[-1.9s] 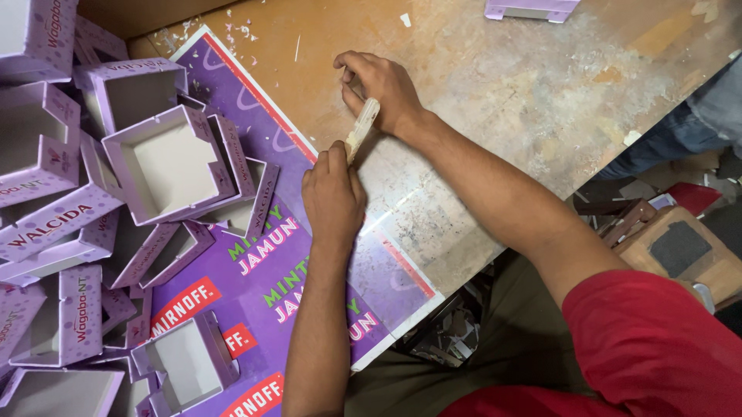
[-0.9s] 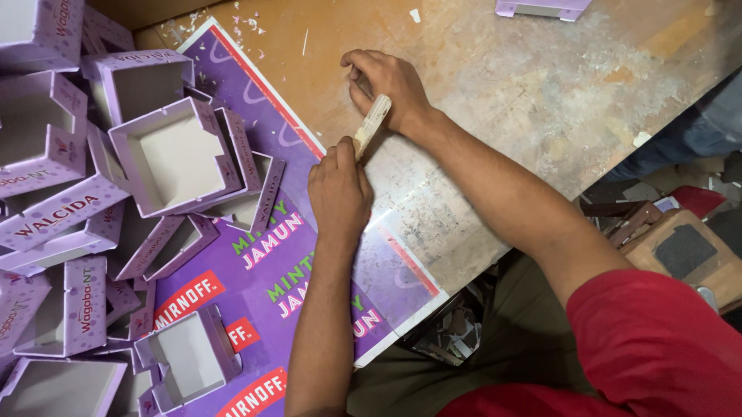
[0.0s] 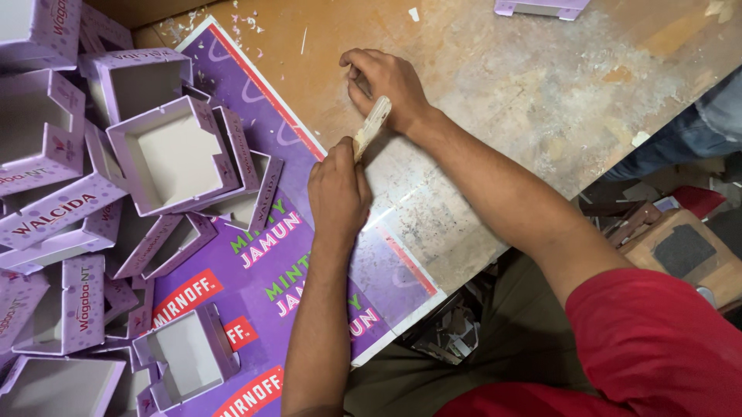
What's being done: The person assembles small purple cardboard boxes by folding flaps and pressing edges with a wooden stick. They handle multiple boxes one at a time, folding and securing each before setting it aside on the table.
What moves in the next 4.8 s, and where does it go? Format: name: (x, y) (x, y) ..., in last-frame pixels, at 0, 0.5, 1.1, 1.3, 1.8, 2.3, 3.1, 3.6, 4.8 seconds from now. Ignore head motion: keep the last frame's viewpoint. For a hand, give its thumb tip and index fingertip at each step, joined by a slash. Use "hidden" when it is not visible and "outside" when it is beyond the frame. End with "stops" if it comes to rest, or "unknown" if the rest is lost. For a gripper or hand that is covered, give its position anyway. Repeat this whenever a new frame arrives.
flat wooden stick: (371, 127) (371, 125) (373, 125) (373, 126) (346, 119) (270, 165) (306, 182) (300, 183) (297, 167)
left hand: (356, 164)/(351, 140) (356, 163)/(351, 140) (358, 164)/(352, 140) (359, 163)/(353, 141) (342, 149)/(337, 140) (298, 160)/(287, 156) (322, 165)/(312, 167) (314, 169)/(300, 167) (313, 162)/(307, 163)
right hand: (354, 82)/(347, 63) (354, 82)/(346, 67) (355, 82)/(350, 69) (355, 83)/(350, 70) (352, 82)/(348, 72) (349, 86)/(346, 77) stops

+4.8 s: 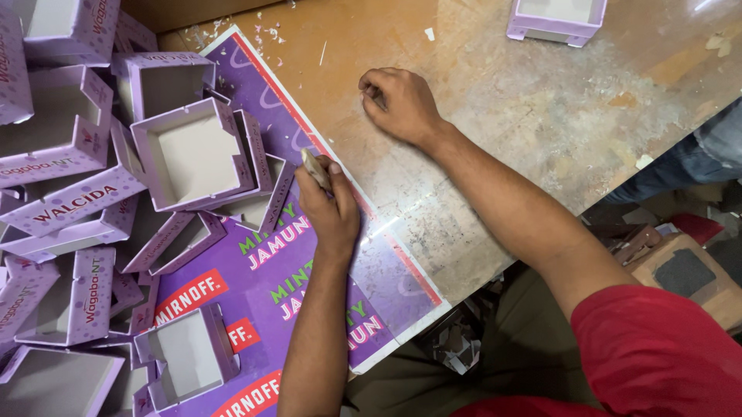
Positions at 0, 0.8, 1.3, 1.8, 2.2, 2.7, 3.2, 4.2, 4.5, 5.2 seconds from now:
flat wooden stick: (317, 170) (309, 181) (317, 177) (315, 167) (307, 162) (319, 152) (326, 131) (327, 121) (408, 181) (311, 166)
purple Walcida cardboard box: (556, 19) (556, 19) (556, 19) (556, 19) (556, 19) (556, 19) (556, 19) (397, 180) (417, 196) (383, 200)
left hand: (332, 167)/(327, 168) (323, 169)/(318, 165) (328, 169)/(326, 166) (326, 164)/(326, 172) (322, 161)/(323, 173) (331, 161)/(329, 168) (333, 156)/(329, 156) (328, 147)/(318, 134) (380, 204)/(396, 163) (321, 198)/(303, 159)
right hand: (366, 97)/(365, 90) (363, 99)/(363, 91) (363, 98)/(363, 91) (365, 98)/(364, 91) (364, 99)/(364, 92) (364, 99)/(364, 91) (433, 44)/(438, 23) (421, 207)/(404, 193) (438, 238)/(418, 215) (411, 267)/(404, 251)

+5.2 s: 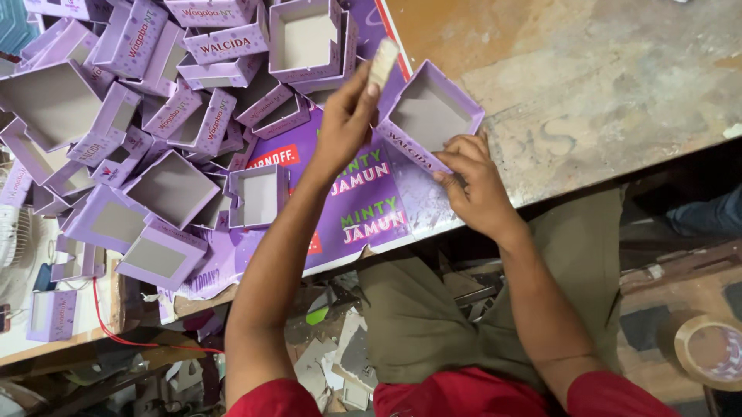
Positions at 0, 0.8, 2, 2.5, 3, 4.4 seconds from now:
flat wooden stick: (380, 70) (400, 78) (469, 131) (460, 108) (437, 158) (423, 54)
purple Walcida cardboard box: (431, 118) (434, 118) (480, 107) (469, 113) (461, 115) (447, 112)
left hand: (379, 95)/(378, 66) (396, 114)/(389, 92) (446, 154)/(462, 127) (439, 129)/(448, 104) (415, 185)/(424, 156) (418, 64)/(422, 38)
right hand: (434, 176)/(433, 161) (478, 135)/(523, 105) (488, 138)/(498, 107) (477, 136)/(494, 114) (473, 131)/(511, 92) (469, 148)/(460, 142)

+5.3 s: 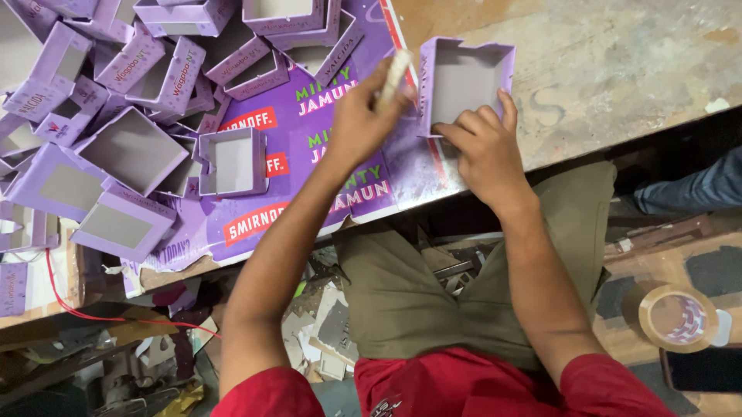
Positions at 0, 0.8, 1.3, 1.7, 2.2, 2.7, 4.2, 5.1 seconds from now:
flat wooden stick: (394, 76) (439, 95) (483, 138) (488, 135) (419, 81) (437, 82) (467, 69) (443, 43)
purple Walcida cardboard box: (466, 88) (498, 101) (500, 97) (497, 94) (500, 96) (496, 90) hidden hidden
left hand: (409, 96)/(389, 61) (443, 95)/(445, 66) (472, 155)/(481, 125) (480, 150)/(485, 122) (415, 87)/(413, 61) (446, 108)/(442, 94) (471, 76)/(448, 42) (433, 67)/(422, 54)
right hand: (457, 141)/(439, 130) (540, 115)/(549, 77) (540, 104)/(552, 72) (536, 104)/(546, 71) (541, 105)/(549, 74) (551, 96)/(571, 62) (513, 99)/(512, 85) (573, 18)/outside

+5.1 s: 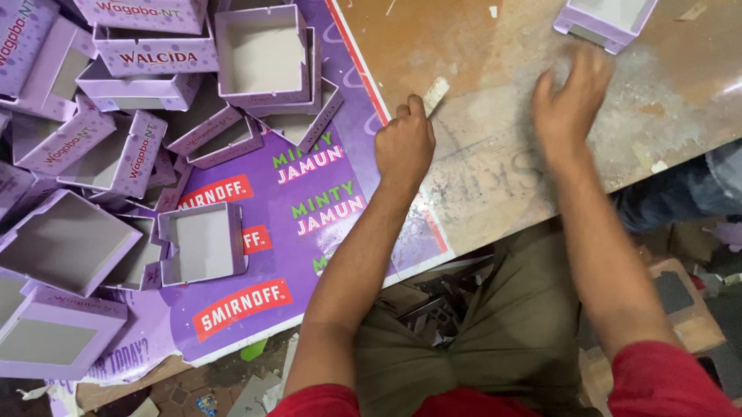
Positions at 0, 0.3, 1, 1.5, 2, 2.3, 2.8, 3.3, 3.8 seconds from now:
flat wooden stick: (434, 96) (429, 94) (423, 83) (415, 85) (440, 87) (432, 85) stops
purple Walcida cardboard box: (606, 16) (565, 10) (455, 66) (458, 71) (462, 78) (455, 79) (453, 72) (451, 70) (456, 75)
left hand: (425, 119)/(413, 107) (422, 117)/(408, 98) (430, 94)/(404, 88) (425, 96)/(411, 97) (446, 102)/(429, 100) (441, 97)/(427, 97) (443, 97)/(431, 103) stops
right hand: (550, 76)/(564, 53) (519, 37)/(522, 14) (510, 38)/(509, 31) (489, 64)/(497, 31) (496, 54)/(493, 42) (480, 64)/(486, 45) (482, 49)/(481, 42) (511, 25)/(509, 26) (482, 36)/(490, 5)

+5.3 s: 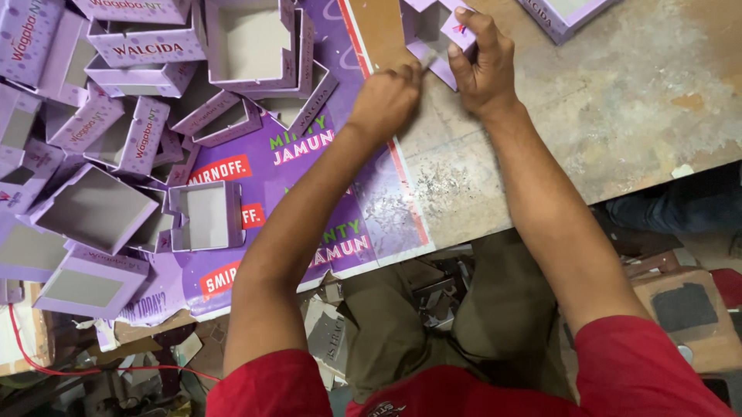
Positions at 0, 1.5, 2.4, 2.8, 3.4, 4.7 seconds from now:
flat wooden stick: (424, 60) (344, 36) (352, 8) (384, 21) (335, 95) (331, 92)
purple Walcida cardboard box: (441, 32) (387, 46) (396, 58) (401, 59) (387, 95) (376, 88)
left hand: (407, 89)/(412, 68) (342, 55)/(330, 17) (345, 13)/outside (381, 36)/(382, 3) (335, 109)/(319, 71) (328, 121)/(318, 84)
right hand: (450, 47)/(462, 12) (414, 63)/(413, 58) (432, 51)/(412, 46) (431, 52)/(411, 49) (399, 129)/(388, 76) (401, 138)/(389, 61)

